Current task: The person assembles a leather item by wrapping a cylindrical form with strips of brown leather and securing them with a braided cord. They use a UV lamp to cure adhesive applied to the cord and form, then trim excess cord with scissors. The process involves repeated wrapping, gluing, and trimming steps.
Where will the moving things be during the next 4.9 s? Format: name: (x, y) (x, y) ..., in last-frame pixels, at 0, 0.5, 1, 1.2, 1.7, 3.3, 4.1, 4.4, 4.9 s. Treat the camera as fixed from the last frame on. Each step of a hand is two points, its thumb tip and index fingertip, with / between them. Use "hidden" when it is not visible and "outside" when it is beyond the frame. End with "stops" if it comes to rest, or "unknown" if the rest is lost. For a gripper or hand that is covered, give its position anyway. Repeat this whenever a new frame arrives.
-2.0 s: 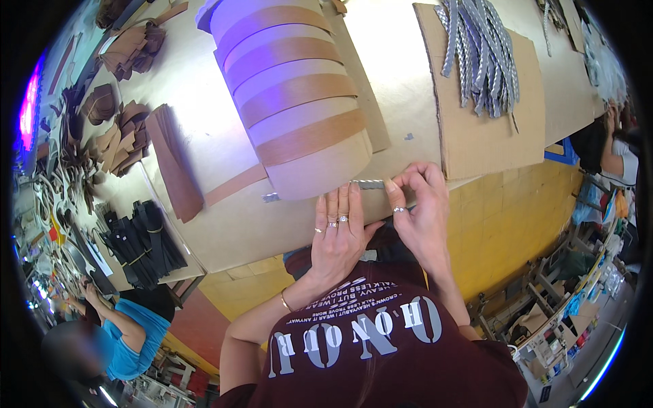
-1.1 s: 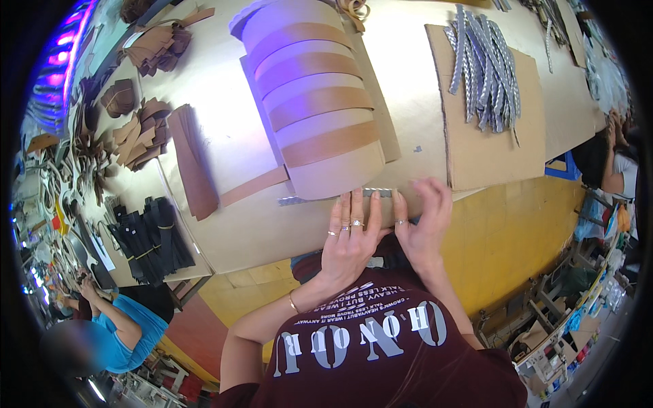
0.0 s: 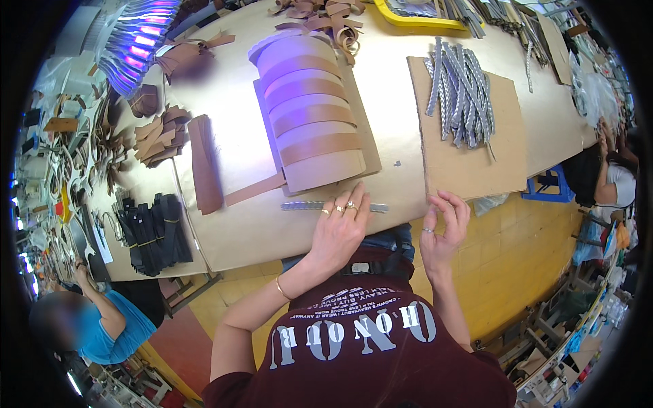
silver braided cord strip: (333, 206) (388, 217) (224, 76) (232, 65) (280, 48) (271, 51) (252, 87) (255, 87) (264, 76)
left hand: (367, 217)/(364, 198) (371, 197)/(372, 187) (209, 87)/(218, 78) (221, 89)/(230, 79) (264, 89)/(255, 77) (302, 119)/(287, 94) (305, 119)/(289, 97) (304, 118)/(288, 96) (301, 116)/(281, 89)
right hand: (431, 212)/(431, 198) (390, 219)/(389, 169) (326, 110)/(312, 55) (335, 87)/(319, 40) (333, 95)/(327, 55) (336, 11)/(326, 1) (288, 70)/(313, 70) (290, 69)/(315, 69) (325, 73)/(330, 58)

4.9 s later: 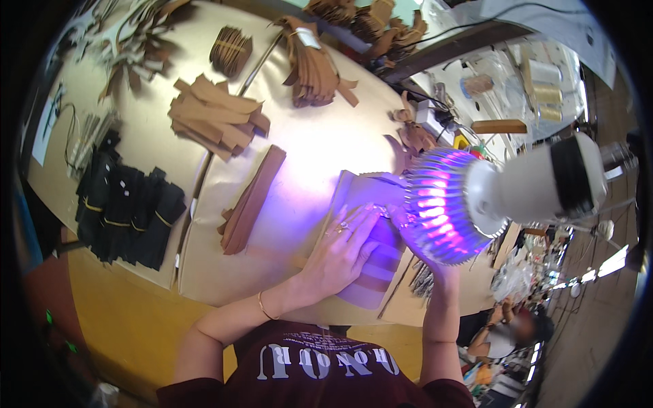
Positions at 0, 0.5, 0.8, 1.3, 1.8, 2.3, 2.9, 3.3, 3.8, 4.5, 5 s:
silver braided cord strip: (393, 213) (435, 226) (415, 222) (416, 225) (408, 224) (405, 222) (398, 219) (416, 225) stops
small white square patch: hidden hidden hidden hidden hidden hidden hidden hidden hidden (484, 197) (449, 211)
left hand: (373, 243)/(376, 212) (358, 241)/(370, 214) (359, 239)/(372, 210) (357, 237)/(369, 207) (353, 234)/(358, 205) (355, 234)/(359, 203) (353, 229)/(359, 199) (349, 219)/(358, 192) (361, 246)/(370, 221) (428, 254)/(431, 239) (452, 218)/(453, 195)
right hand: (400, 219)/(406, 205) (413, 219)/(416, 220) (414, 222)/(417, 226) (408, 226)/(408, 231) (396, 220)/(389, 232) (390, 214)/(379, 227) (381, 209)/(383, 209) (423, 209)/(423, 206) (434, 169)/(433, 168) (483, 195)/(476, 191) (453, 199)/(452, 187)

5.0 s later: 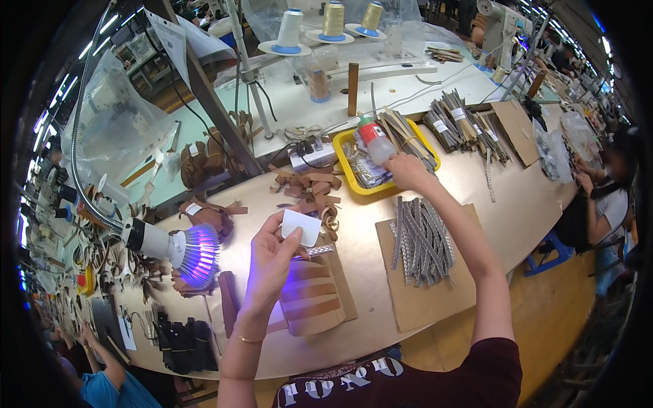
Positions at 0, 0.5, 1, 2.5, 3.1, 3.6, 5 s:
small black thread scissors: hidden hidden (379, 180) (363, 195) (364, 208) (382, 216) (438, 214)
small white square patch: (301, 226) (319, 217) (336, 183) (355, 194) (365, 209) (356, 178) hidden
left hand: (300, 231)/(299, 211) (317, 223)/(305, 196) (333, 189)/(334, 176) (354, 200)/(348, 184) (361, 214)/(357, 201) (350, 196)/(357, 187) (360, 147)/(359, 146)
right hand: (393, 177)/(385, 169) (392, 176)/(391, 167) (386, 183)/(388, 168) (362, 195)/(368, 214) (362, 203)/(366, 215) (383, 206)/(385, 206) (432, 210)/(435, 191)

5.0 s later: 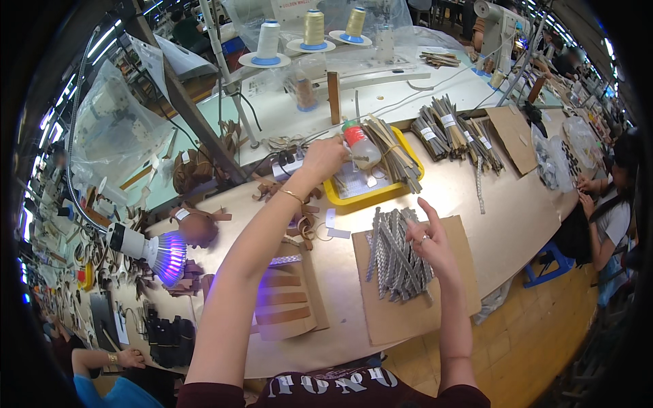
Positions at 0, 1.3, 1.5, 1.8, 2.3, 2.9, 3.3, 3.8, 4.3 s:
small black thread scissors: (416, 226) (347, 204) (343, 205) (331, 210) (360, 208) (367, 212) stops
long grey-white rounded patch: hidden (327, 190) (325, 189) (317, 193) (315, 197) (327, 209) (326, 205) (326, 204) (321, 217)
left hand: (342, 156)/(341, 155) (300, 188)/(301, 192) (304, 190)/(303, 190) (319, 205)/(312, 181) (313, 206)/(310, 205) (331, 227)/(329, 210) (328, 221)/(330, 207) (329, 222)/(332, 209) (324, 214)/(320, 203)
right hand: (408, 223)/(416, 202) (348, 201)/(339, 209) (343, 202)/(337, 209) (330, 211)/(324, 212) (345, 212)/(334, 220) (347, 218)/(338, 218) (344, 216)/(336, 216) (344, 216)/(337, 216) (348, 209)/(345, 214)

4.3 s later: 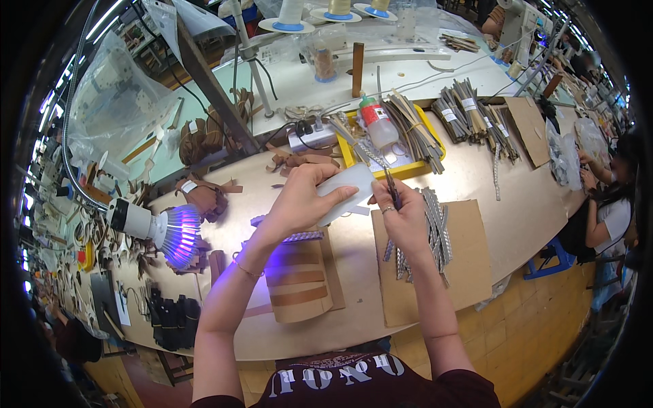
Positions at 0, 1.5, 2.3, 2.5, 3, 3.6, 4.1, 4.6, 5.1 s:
small black thread scissors: (393, 191) (367, 192) (364, 198) (366, 202) (367, 198) (358, 196) (356, 192) (360, 199) (359, 199)
long grey-white rounded patch: (345, 192) (349, 194) (333, 181) (336, 184) (337, 181) (343, 189) (348, 193) (338, 185) (340, 173)
left hand: (350, 189)/(344, 177) (359, 196)/(348, 195) (341, 172)/(332, 171) (341, 184)/(339, 180) (341, 184)/(340, 179) (344, 195)/(338, 194) (349, 201)/(337, 202) (335, 188)/(328, 189) (331, 179)/(335, 177)
right hand: (375, 185)/(370, 189) (366, 184)/(364, 203) (366, 186)/(350, 194) (367, 191)/(352, 199) (365, 190)/(355, 202) (359, 192)/(354, 209) (356, 184)/(359, 205) (358, 183)/(352, 191) (360, 189)/(348, 196)

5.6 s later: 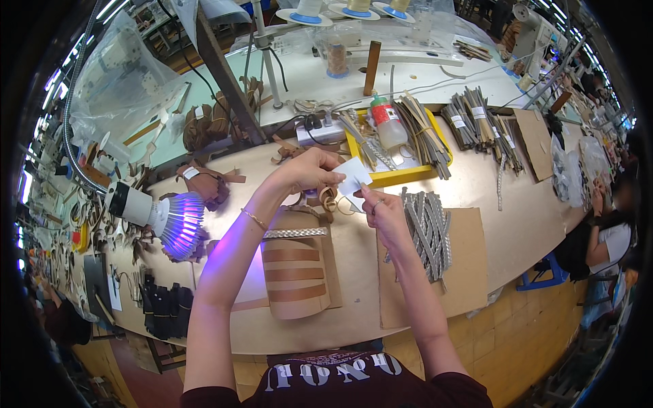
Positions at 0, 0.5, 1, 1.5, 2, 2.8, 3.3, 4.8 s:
small black thread scissors: (364, 191) (360, 189) (361, 186) (395, 196) (412, 168) (403, 160) (403, 160) hidden
long grey-white rounded patch: (352, 175) (353, 186) (356, 188) (358, 196) hidden hidden (378, 152) hidden
left hand: (346, 178)/(346, 179) (345, 189)/(350, 186) (348, 193)/(339, 157) (354, 193)/(363, 182) (356, 201)/(373, 187) (356, 209)/(358, 195) (382, 157)/(368, 135) (245, 292)/(243, 280)
right hand: (364, 187)/(353, 198) (360, 185)/(361, 202) (359, 181)/(359, 197) (388, 195)/(400, 187) (405, 171)/(412, 158) (422, 185)/(427, 170) (439, 209)/(445, 193) (363, 180)/(372, 170)

